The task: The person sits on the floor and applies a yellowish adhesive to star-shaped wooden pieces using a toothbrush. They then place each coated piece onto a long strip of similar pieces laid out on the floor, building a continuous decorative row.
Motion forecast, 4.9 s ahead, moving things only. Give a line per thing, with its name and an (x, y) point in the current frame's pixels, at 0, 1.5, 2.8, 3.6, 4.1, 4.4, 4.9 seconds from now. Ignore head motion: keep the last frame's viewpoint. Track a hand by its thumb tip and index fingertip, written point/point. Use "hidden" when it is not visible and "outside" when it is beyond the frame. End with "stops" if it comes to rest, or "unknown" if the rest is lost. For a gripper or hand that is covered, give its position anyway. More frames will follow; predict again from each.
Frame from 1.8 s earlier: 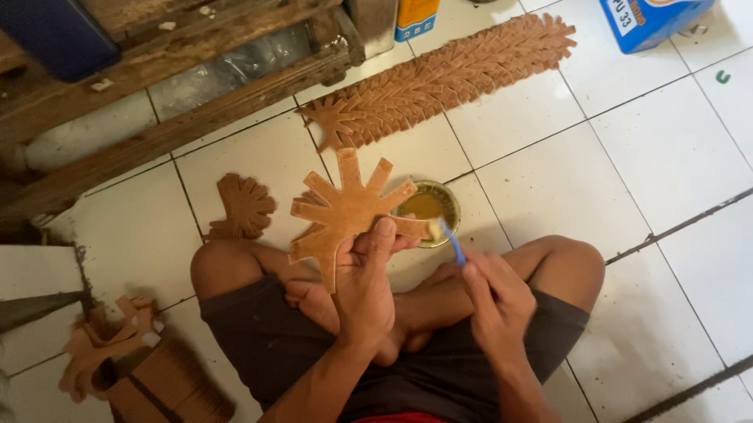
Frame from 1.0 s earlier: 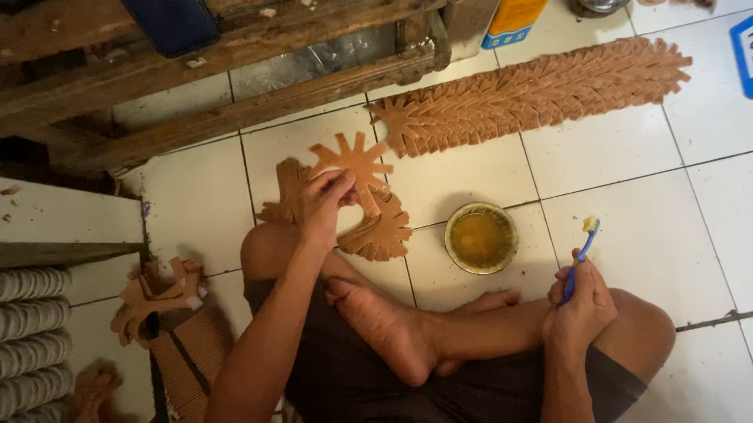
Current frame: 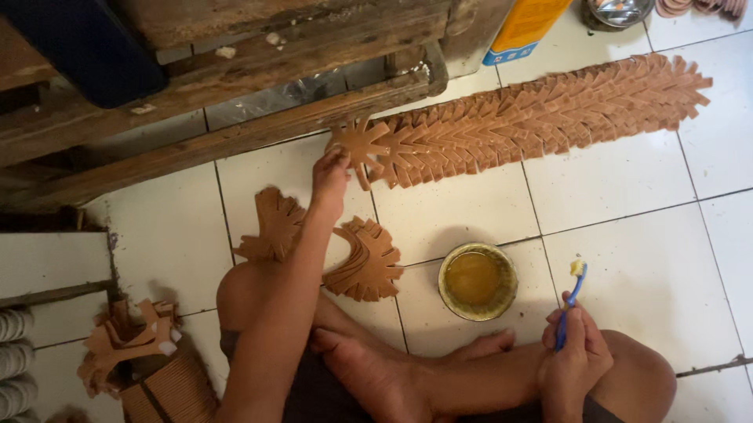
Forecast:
blue toothbrush: (571, 302) (567, 299) (565, 294) (407, 153) (494, 228) (604, 272) (576, 259)
tan star-shaped cutout: (359, 146) (371, 146) (373, 140) stops
left hand: (348, 150)/(353, 147) (362, 148)/(368, 154) (350, 172)/(349, 161) (360, 229)/(361, 219) (343, 215)/(344, 210) (316, 199)/(316, 192) (302, 204)/(294, 201)
right hand: (576, 311)/(567, 297) (572, 308)/(564, 294) (567, 302)/(555, 290) (408, 155)/(403, 147) (498, 241)/(491, 229) (608, 274)/(597, 263) (579, 268)/(568, 257)

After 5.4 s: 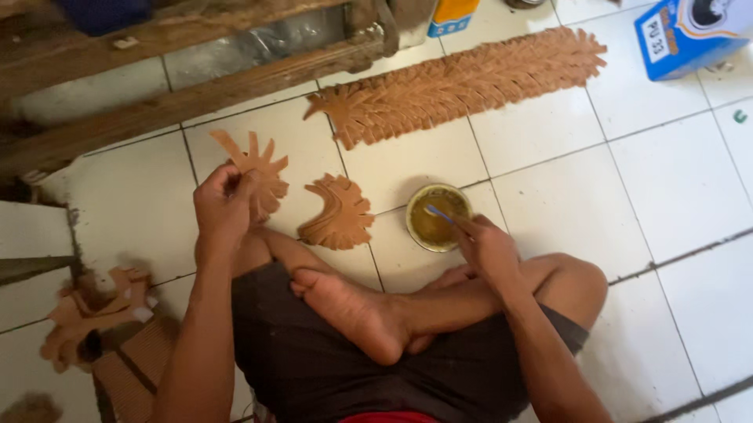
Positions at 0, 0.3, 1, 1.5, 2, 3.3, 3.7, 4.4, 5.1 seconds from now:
blue toothbrush: (449, 220) (469, 226) (462, 259) (468, 265) (470, 271) (507, 278) (487, 272) (558, 260) (466, 262)
tan star-shaped cutout: (259, 176) (319, 204) (406, 321) (411, 324) (415, 326) (415, 303) (419, 303) (413, 283) (412, 301)
left hand: (254, 175)/(254, 180) (302, 204)/(305, 195) (410, 291)/(423, 257) (413, 297)/(430, 263) (413, 300)/(429, 264) (413, 291)/(422, 274) (417, 287)/(430, 261) (410, 285)/(417, 256) (421, 289)/(431, 263)
right hand: (459, 230)/(456, 218) (487, 243)/(483, 228) (479, 278)/(480, 257) (487, 285)/(488, 264) (489, 291)/(490, 271) (516, 296)/(518, 275) (493, 292)/(496, 269) (561, 273)/(555, 254) (486, 283)/(482, 268)

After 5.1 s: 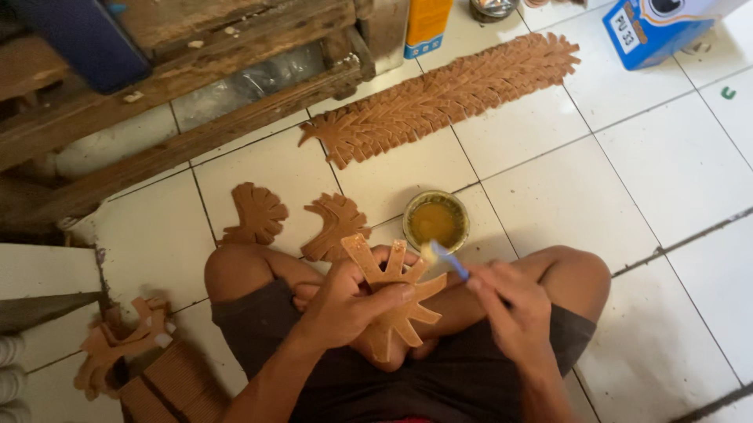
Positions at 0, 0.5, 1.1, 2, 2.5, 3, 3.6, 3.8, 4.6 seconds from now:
blue toothbrush: (455, 263) (491, 268) (487, 267) (461, 254) (531, 266) (468, 266) (534, 250) (482, 271) (460, 259)
tan star-shaped cutout: (394, 300) (378, 289) (371, 282) (377, 291) (363, 271) (378, 265) (363, 255) (371, 247) (373, 249)
left hand: (408, 291)/(418, 266) (396, 283)/(402, 264) (391, 279)/(396, 256) (392, 292)/(402, 264) (378, 267)/(382, 240) (390, 260)/(397, 232) (380, 259)/(371, 217) (387, 253)/(371, 209) (386, 254)/(374, 211)
right hand: (476, 281)/(472, 268) (507, 285)/(504, 264) (500, 286)/(498, 268) (478, 275)/(474, 255) (535, 279)/(529, 261) (479, 285)/(474, 265) (538, 263)/(533, 245) (495, 292)/(493, 275) (476, 282)/(474, 264)

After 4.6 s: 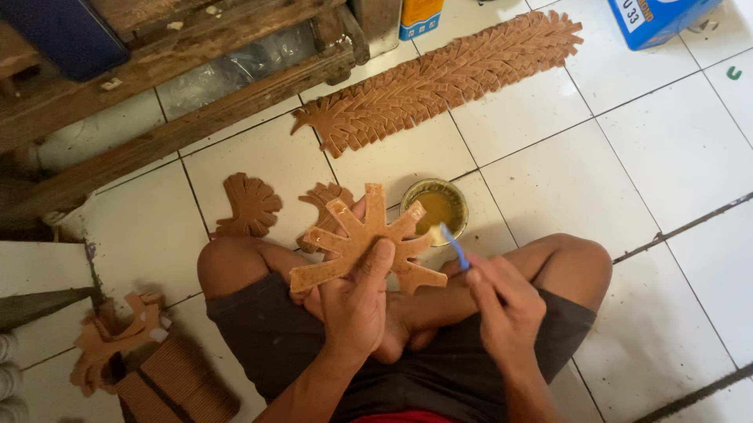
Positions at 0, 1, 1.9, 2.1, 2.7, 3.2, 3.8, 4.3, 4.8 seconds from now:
blue toothbrush: (458, 250) (557, 219) (461, 249) (483, 226) (485, 226) (473, 227) (473, 231) stops
tan star-shaped cutout: (368, 242) (312, 219) (349, 221) (351, 221) (263, 176) (295, 151) (303, 128) stops
left hand: (381, 247)/(369, 202) (368, 233)/(362, 212) (396, 234)/(397, 212) (397, 235)/(398, 215) (275, 190)/(274, 187) (296, 165)/(301, 166) (309, 138)/(312, 143) (307, 144)/(313, 151) (310, 144)/(314, 152)
right hand: (474, 273)/(472, 255) (569, 239)/(568, 225) (474, 266)/(472, 246) (492, 250)/(492, 233) (494, 231)/(485, 230) (479, 233)/(475, 225) (479, 237)/(475, 228) (476, 241)/(473, 231) (474, 242)/(470, 234)

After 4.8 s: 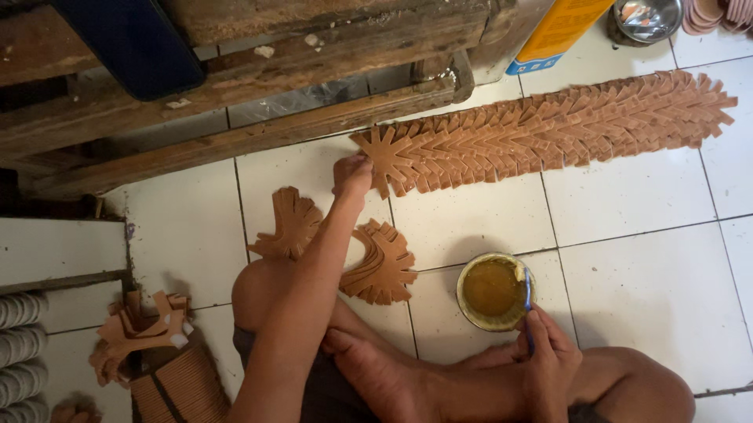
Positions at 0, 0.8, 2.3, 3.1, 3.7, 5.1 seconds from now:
blue toothbrush: (528, 305) (523, 300) (509, 278) (719, 382) (534, 359) (524, 388)
tan star-shaped cutout: (389, 261) (389, 261) (400, 271) (393, 274) outside outside
left hand: (374, 154)/(375, 162) (358, 177)/(355, 168) (395, 263)/(394, 251) (393, 251)/(373, 218) (437, 359)/(441, 344) (461, 418)/(480, 372)
right hand: (533, 317)/(530, 304) (531, 313)/(525, 300) (516, 287)/(517, 278) (723, 405)/(719, 388) (545, 384)/(546, 359) (549, 412)/(552, 388)

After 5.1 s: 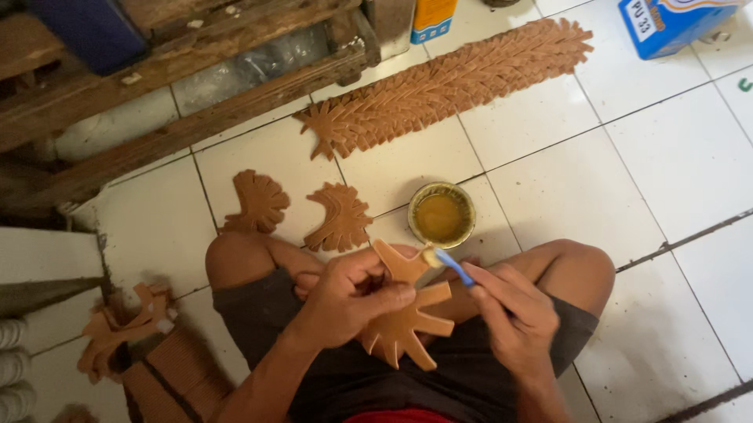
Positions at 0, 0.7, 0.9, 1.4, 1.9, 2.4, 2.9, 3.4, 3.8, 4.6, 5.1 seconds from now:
blue toothbrush: (459, 270) (462, 265) (481, 265) (571, 248) (479, 261) (468, 258) (470, 244) (455, 222) (525, 227) (472, 255) (516, 219)
tan star-shaped cutout: (399, 309) (402, 288) (398, 290) (373, 273) (371, 264) (384, 277) (389, 283) (341, 254) (333, 247) (377, 253) (370, 247)
left hand: (407, 293)/(417, 259) (406, 279)/(416, 256) (404, 279)/(414, 257) (374, 264)/(382, 241) (378, 268)/(386, 244) (393, 272)/(405, 252) (400, 280)/(413, 264) (366, 261)/(371, 245) (357, 252)/(355, 230) (399, 254)/(413, 236) (389, 246)/(400, 228)
right hand: (481, 283)/(478, 263) (480, 281)/(478, 258) (487, 279)/(485, 257) (574, 258)/(567, 243) (495, 278)/(489, 259) (479, 278)/(474, 257) (493, 266)/(487, 256) (467, 234)/(463, 221) (545, 253)/(537, 238) (483, 266)/(480, 245) (521, 234)/(513, 225)

